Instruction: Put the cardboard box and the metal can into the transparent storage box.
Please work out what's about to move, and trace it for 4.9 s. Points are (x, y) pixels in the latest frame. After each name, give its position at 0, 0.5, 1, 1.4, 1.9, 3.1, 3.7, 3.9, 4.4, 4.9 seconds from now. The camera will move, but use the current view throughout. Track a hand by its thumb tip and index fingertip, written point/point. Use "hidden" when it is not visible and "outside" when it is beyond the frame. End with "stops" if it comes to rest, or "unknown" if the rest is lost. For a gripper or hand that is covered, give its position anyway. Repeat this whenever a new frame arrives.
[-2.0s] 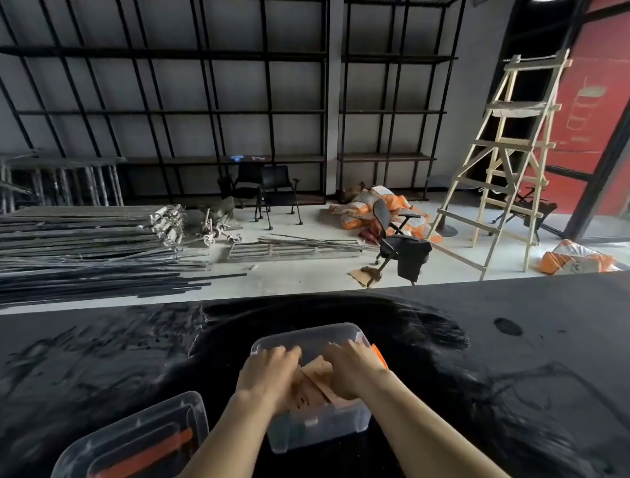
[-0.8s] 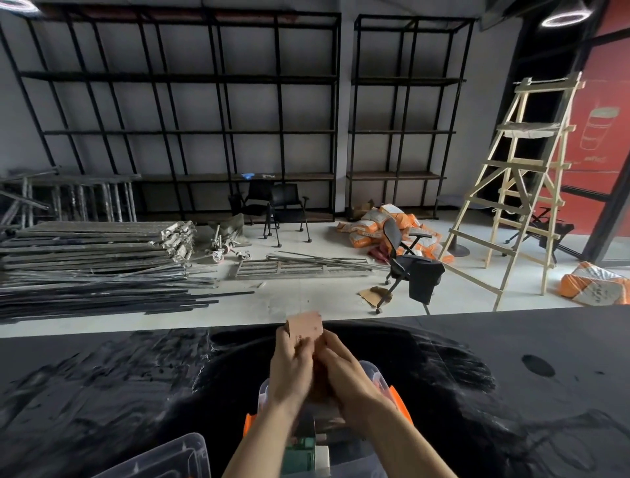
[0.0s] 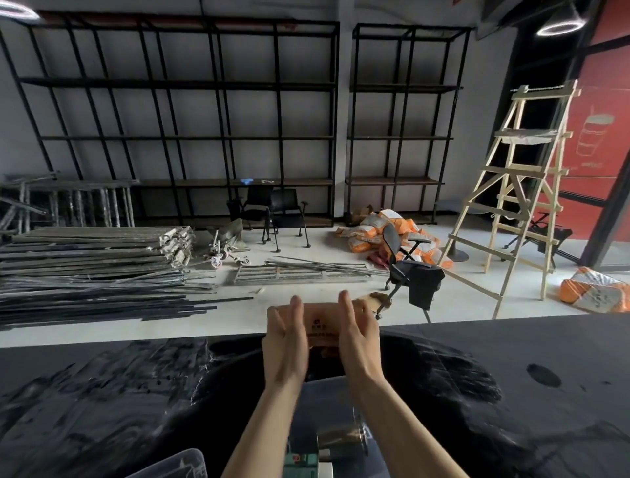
brown cardboard pack: (322, 324) (318, 344) (322, 336) (316, 335) (321, 340) (369, 368) (372, 367) (369, 367) (374, 366) (354, 363)
metal can: (341, 441) (341, 441) (341, 441) (341, 441) (341, 441) (359, 447) (346, 418) (341, 442) (321, 438) (320, 416)
left hand: (299, 296)/(298, 306) (284, 326)/(294, 325) (301, 301)/(294, 321) (289, 289)/(287, 302) (312, 318)/(303, 315) (336, 455)/(368, 423) (345, 440)/(349, 398) (327, 457)/(340, 414) (327, 457)/(306, 431) (350, 361)/(341, 361)
right hand: (341, 288)/(334, 300) (338, 312)/(328, 340) (353, 318)/(342, 338) (337, 327)/(315, 343) (321, 327)/(322, 334) (374, 358)/(378, 360) (376, 354)/(379, 359) (373, 356)/(376, 363) (380, 362)/(384, 360) (360, 353)/(361, 357)

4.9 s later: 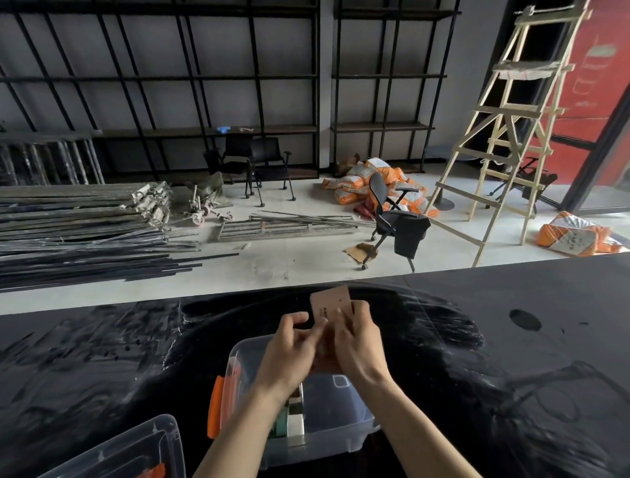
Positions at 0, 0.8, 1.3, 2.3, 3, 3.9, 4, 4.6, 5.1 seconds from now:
brown cardboard pack: (331, 323) (332, 402) (340, 410) (319, 397) stops
metal can: (295, 396) (295, 396) (295, 396) hidden (282, 376) (253, 379) stops
green bottle with white cap: (287, 422) (287, 422) (287, 422) (287, 422) (287, 422) (261, 427) stops
left hand: (327, 321)/(317, 320) (325, 394)/(326, 400) (340, 394)/(324, 368) (324, 399)/(322, 370) (276, 392)/(288, 381) (253, 355)/(218, 326) (254, 356)/(218, 327) (251, 356)/(221, 329) (234, 354)/(214, 330)
right hand: (338, 310)/(339, 314) (378, 387)/(396, 352) (379, 384)/(397, 349) (364, 368)/(382, 334) (328, 343)/(330, 303) (272, 405)/(287, 422) (269, 407)/(281, 424) (265, 399)/(268, 418) (264, 353)/(261, 357)

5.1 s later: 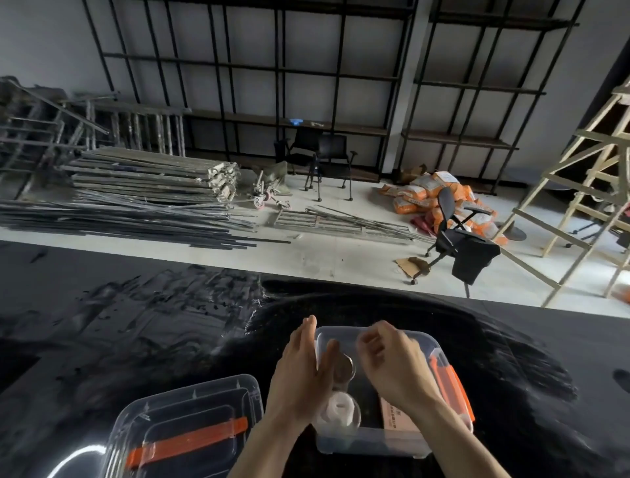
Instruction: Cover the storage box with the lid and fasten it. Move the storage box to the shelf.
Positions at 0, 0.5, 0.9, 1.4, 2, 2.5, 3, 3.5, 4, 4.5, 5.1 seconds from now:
brown cardboard pack: (397, 416) (397, 416) (397, 416) (397, 416) (397, 416) (397, 416) (397, 416) (397, 416) (397, 416) (397, 416) (436, 371)
metal can: (342, 370) (342, 370) (342, 370) (342, 370) (342, 370) (342, 370) (342, 370) (342, 370) (342, 370) (342, 370) (376, 328)
green bottle with white cap: (339, 414) (339, 414) (339, 414) (339, 414) (339, 414) (339, 414) (339, 414) (339, 414) (339, 414) (339, 414) (374, 364)
clear lid with orange handle: (185, 437) (194, 440) (191, 433) (284, 284) (390, 274) (384, 325) (374, 368) (376, 371) (376, 360) (375, 356) (409, 329)
transparent storage box with orange latches: (382, 394) (382, 394) (382, 394) (382, 394) (382, 394) (382, 394) (382, 394) (382, 394) (382, 394) (382, 394) (420, 357)
left hand: (336, 339)/(312, 312) (124, 402)/(97, 410) (116, 415)/(115, 459) (219, 260)/(218, 283) (319, 252)/(324, 252) (326, 307)/(318, 281) (325, 359)/(326, 328) (330, 357)/(344, 337) (348, 335)/(318, 353) (345, 331)/(320, 323) (382, 323)/(366, 296)
right hand: (362, 346)/(359, 348) (202, 384)/(233, 363) (223, 384)/(248, 377) (365, 275)/(359, 259) (484, 272)/(476, 271) (463, 311)/(460, 295) (450, 358)/(438, 360) (427, 351)/(445, 347) (426, 349)/(440, 361) (434, 340)/(436, 354) (469, 329)/(485, 307)

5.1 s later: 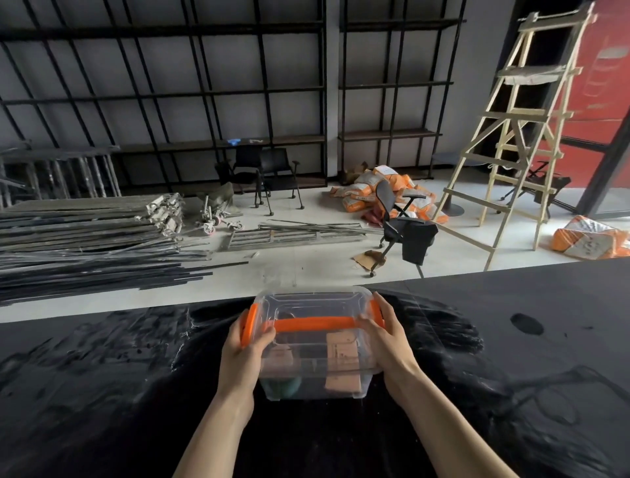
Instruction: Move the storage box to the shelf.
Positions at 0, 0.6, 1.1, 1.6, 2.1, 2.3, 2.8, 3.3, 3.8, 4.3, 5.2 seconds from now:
brown cardboard pack: (343, 359) (615, 473) hidden hidden hidden hidden hidden hidden hidden hidden hidden
metal can: (282, 333) (530, 369) outside hidden hidden hidden hidden hidden hidden hidden hidden
green bottle with white cap: (281, 369) (509, 411) outside hidden hidden hidden hidden hidden hidden hidden outside
clear lid with orange handle: (314, 326) (597, 396) hidden hidden hidden hidden hidden hidden hidden hidden hidden
transparent storage box with orange latches: (314, 351) (567, 423) hidden hidden hidden hidden hidden hidden hidden hidden hidden
left hand: (277, 327)/(263, 305) (532, 367)/(521, 331) unknown
right hand: (357, 313)/(374, 288) outside unknown

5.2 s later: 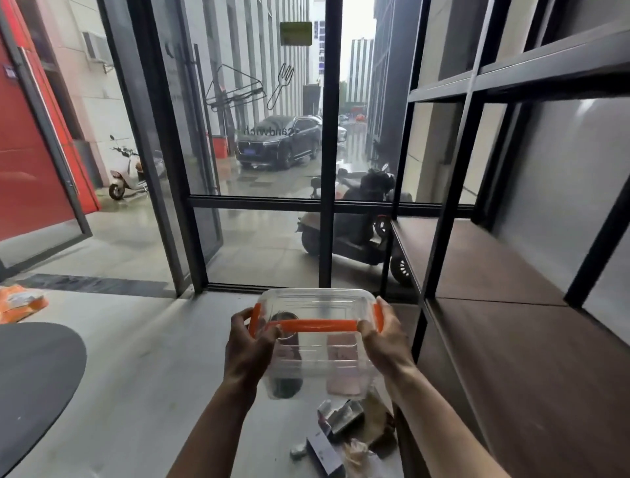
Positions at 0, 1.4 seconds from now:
brown cardboard pack: (344, 364) (558, 410)
metal can: (283, 326) (547, 361)
green bottle with white cap: (283, 371) (521, 369)
clear lid with orange handle: (315, 326) (559, 387)
transparent storage box with orange latches: (315, 350) (548, 389)
left hand: (283, 321)/(257, 307) (537, 363)/(539, 345)
right hand: (362, 318)/(379, 293) (601, 415)/outside

